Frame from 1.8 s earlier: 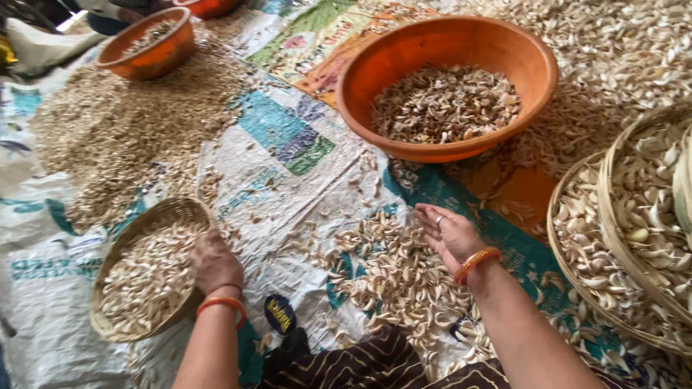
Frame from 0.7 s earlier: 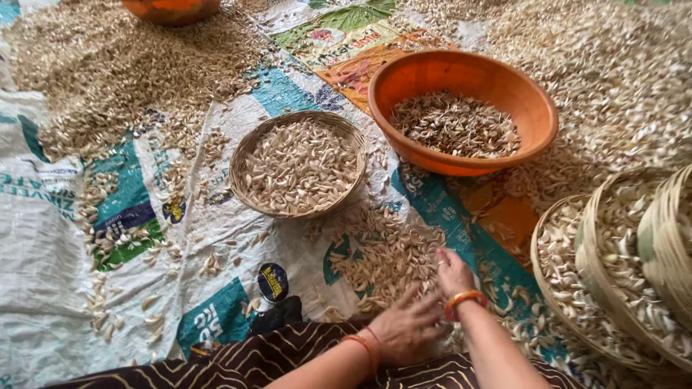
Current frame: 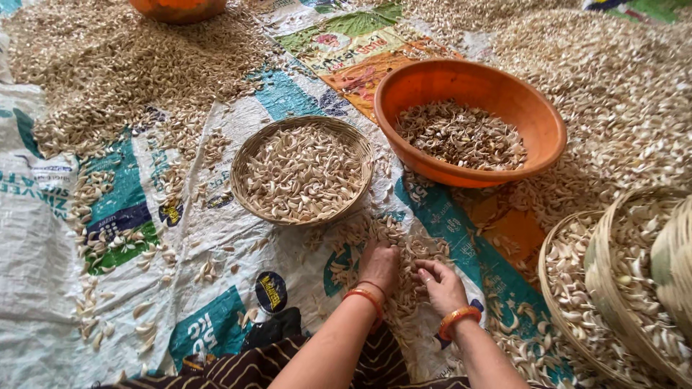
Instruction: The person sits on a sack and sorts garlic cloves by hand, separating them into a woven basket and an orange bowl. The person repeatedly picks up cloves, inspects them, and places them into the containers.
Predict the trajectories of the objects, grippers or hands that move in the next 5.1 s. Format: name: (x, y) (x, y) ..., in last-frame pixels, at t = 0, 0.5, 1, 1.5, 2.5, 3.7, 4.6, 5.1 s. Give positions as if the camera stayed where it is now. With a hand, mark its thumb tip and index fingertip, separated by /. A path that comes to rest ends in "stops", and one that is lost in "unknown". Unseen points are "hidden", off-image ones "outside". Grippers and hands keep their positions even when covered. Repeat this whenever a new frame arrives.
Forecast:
left hand: (392, 261)/(396, 258) (398, 261)/(401, 261) (391, 268)/(393, 261) (363, 249)/(361, 247) (403, 287)/(406, 248) (383, 237)/(393, 239) (387, 236)/(385, 216) (415, 299)/(407, 250)
right hand: (420, 272)/(415, 263) (407, 257)/(403, 256) (422, 248)/(422, 242) (431, 249)/(430, 245) (444, 246)/(439, 246) (413, 246)/(405, 241) (397, 224)/(392, 203) (412, 291)/(418, 256)

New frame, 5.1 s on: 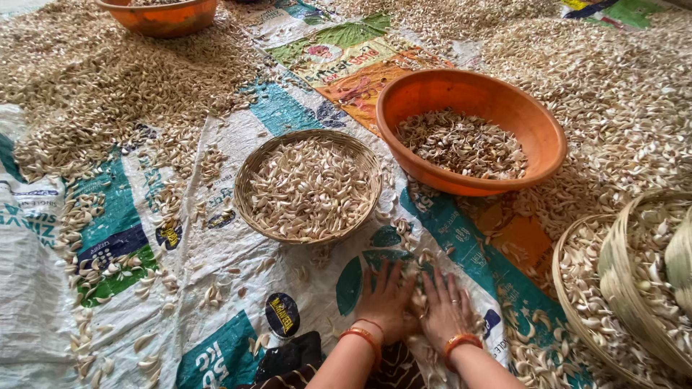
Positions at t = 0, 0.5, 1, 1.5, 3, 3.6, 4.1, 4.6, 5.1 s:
round woven basket of garlic cloves: (308, 187) (308, 187) (308, 187) (308, 187) (308, 187) (328, 180) (354, 233) (371, 304) (359, 282)
left hand: (429, 315)/(420, 265) (424, 264)/(395, 213) (428, 243)/(411, 202) (418, 228)/(412, 212) (329, 183)/(319, 172) (371, 203)/(348, 189) (400, 276)/(395, 273) (364, 232)/(365, 229) (290, 234)/(288, 231)
right hand: (421, 305)/(426, 268) (427, 263)/(453, 238) (426, 251)/(438, 223) (436, 241)/(438, 232) (337, 201)/(337, 173) (370, 243)/(373, 206) (427, 295)/(434, 267) (434, 329)/(453, 301) (437, 306)/(463, 288)

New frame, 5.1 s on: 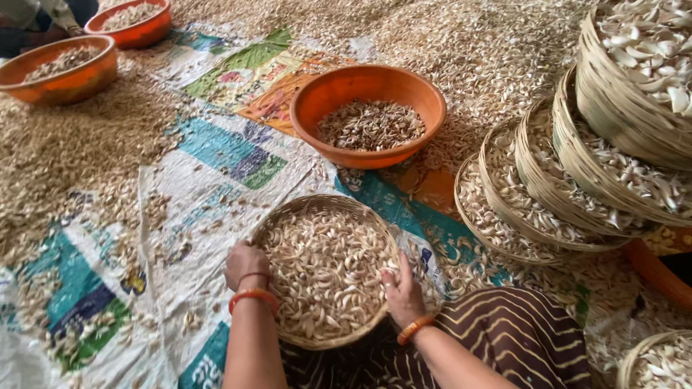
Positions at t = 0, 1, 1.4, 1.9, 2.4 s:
round woven basket of garlic cloves: (323, 270) (396, 238) (402, 243) stops
left hand: (252, 248)/(252, 247) (373, 237)/(373, 201) (376, 238)/(394, 187) (410, 251)/(437, 177) (364, 359)/(384, 267)
right hand: (384, 268)/(403, 248) (414, 240)/(448, 215) (397, 244)/(430, 192) (421, 249)/(449, 174) (357, 350)/(413, 254)

